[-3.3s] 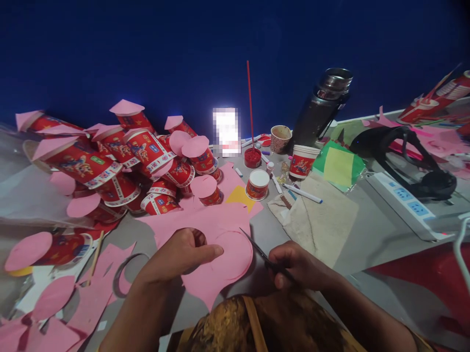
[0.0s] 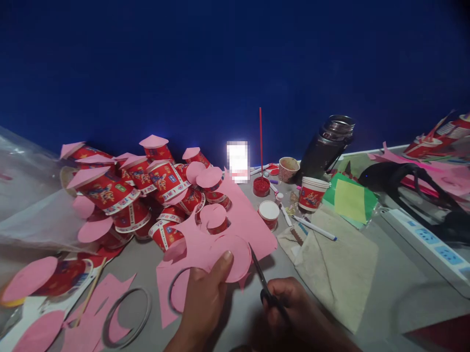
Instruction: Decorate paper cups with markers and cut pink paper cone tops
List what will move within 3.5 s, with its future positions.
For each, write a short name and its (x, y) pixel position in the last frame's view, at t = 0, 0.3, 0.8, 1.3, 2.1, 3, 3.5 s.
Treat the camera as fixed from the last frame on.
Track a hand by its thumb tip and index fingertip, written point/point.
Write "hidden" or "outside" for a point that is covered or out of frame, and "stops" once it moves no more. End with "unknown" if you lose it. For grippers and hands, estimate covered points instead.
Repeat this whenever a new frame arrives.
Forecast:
black-handled scissors: (264, 286) (265, 281) (264, 282) (265, 286) (266, 286) (268, 292) (269, 295)
pink paper circle: hidden (233, 261) (233, 262) (233, 262) (232, 264) (233, 272) (233, 273)
pink paper sheet with curved cutouts: hidden (242, 222) (243, 222) (245, 221) (246, 221) (251, 223) (253, 226)
right hand: (260, 320)/(272, 320) (267, 312)/(273, 317) (262, 313)/(273, 317) (262, 315)/(274, 318) (260, 316)/(277, 319) (264, 328)/(282, 327) (267, 334)/(285, 333)

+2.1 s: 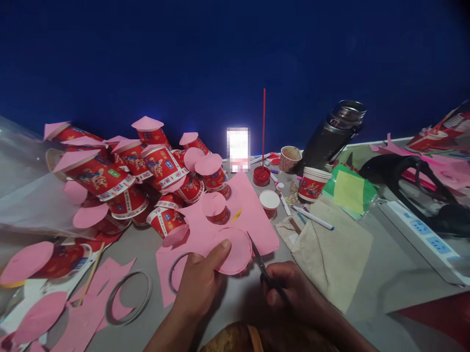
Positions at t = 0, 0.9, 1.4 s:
pink paper circle: (231, 251) (232, 259) (232, 261)
left hand: (229, 247)/(231, 268) (234, 246)/(237, 276) (235, 248)/(240, 274)
right hand: (259, 300)/(273, 301) (261, 311)/(278, 309) (264, 316)/(280, 314)

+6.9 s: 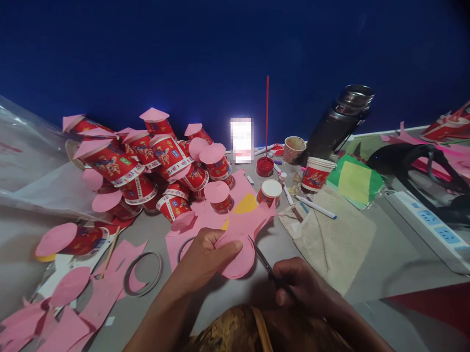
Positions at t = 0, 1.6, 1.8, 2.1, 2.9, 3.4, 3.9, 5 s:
pink paper sheet with curved cutouts: (248, 221) (257, 228) (258, 228) (259, 228) (264, 236) (267, 241) (267, 243) (268, 250)
left hand: (243, 239)/(224, 259) (244, 239)/(235, 254) unknown

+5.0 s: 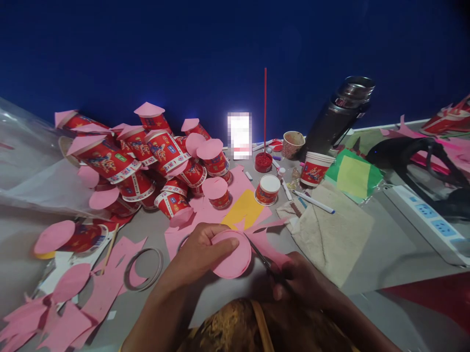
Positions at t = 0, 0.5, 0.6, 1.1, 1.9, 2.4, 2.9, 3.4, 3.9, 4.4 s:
black-handled scissors: (268, 266) (269, 268) (269, 267) (274, 261) (272, 274) (270, 273) (271, 272) (270, 272) (291, 240) (305, 236)
pink paper circle: (231, 254) (230, 257) (230, 257) (229, 260) (230, 264) (230, 264) (231, 260) (232, 261) (236, 247) (250, 251)
left hand: (241, 241)/(228, 255) (240, 240)/(223, 255) (240, 240)/(221, 254) (239, 245)/(220, 255) (241, 251)/(245, 256) (242, 250)/(244, 258) (241, 248)/(246, 252) (243, 248)/(247, 252) (234, 232)/(233, 238) (248, 245)/(241, 238)
right hand: (268, 298)/(279, 299) (264, 297)/(281, 298) (265, 296)/(281, 298) (275, 298)/(283, 294) (275, 308)/(284, 300) (265, 304)/(285, 299) (269, 306)/(285, 296) (264, 300)/(283, 297) (293, 255)/(309, 253) (317, 248)/(323, 244)

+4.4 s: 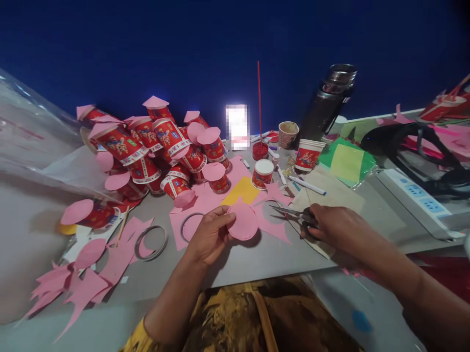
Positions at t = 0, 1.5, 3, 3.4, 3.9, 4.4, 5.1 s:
pink paper circle: (242, 222) (241, 203) (248, 204) stops
left hand: (240, 215)/(236, 213) (245, 194)/(243, 196) (258, 205)/(254, 206) (256, 202)/(254, 207) (254, 199)/(252, 208) stops
right hand: (308, 227)/(314, 223) (241, 200)/(245, 192) (250, 206)/(255, 199) (252, 207)/(251, 202) (252, 207)/(254, 207) (252, 206)/(256, 207) (248, 205)/(260, 209)

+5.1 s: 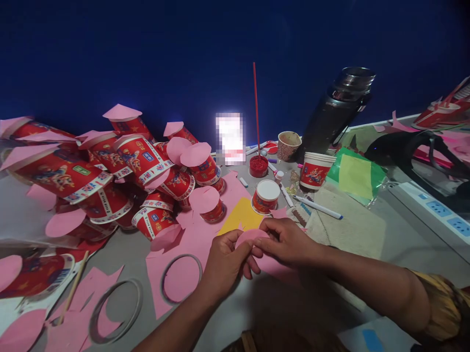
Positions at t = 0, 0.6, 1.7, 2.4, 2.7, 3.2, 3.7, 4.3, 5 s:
black-handled scissors: hidden hidden hidden hidden hidden hidden hidden (311, 253) (265, 239)
pink paper circle: (252, 242) (253, 242) (257, 243) (258, 246) (258, 245) (249, 233) (248, 236) (241, 231) (208, 214)
left hand: (259, 239)/(257, 249) (264, 247)/(261, 252) (259, 249)/(257, 260) (261, 251)/(257, 261) (261, 251)/(257, 262) (252, 241)/(252, 248) (247, 237)/(244, 243) (238, 233)/(230, 242) (204, 219)/(200, 233)
right hand: (252, 242)/(267, 245) (256, 244)/(267, 247) (266, 250)/(266, 249) (268, 252)/(271, 251) (268, 250)/(269, 252) (261, 234)/(258, 227) (263, 232)/(259, 239) (329, 258)/(335, 266) (270, 279)/(270, 260)

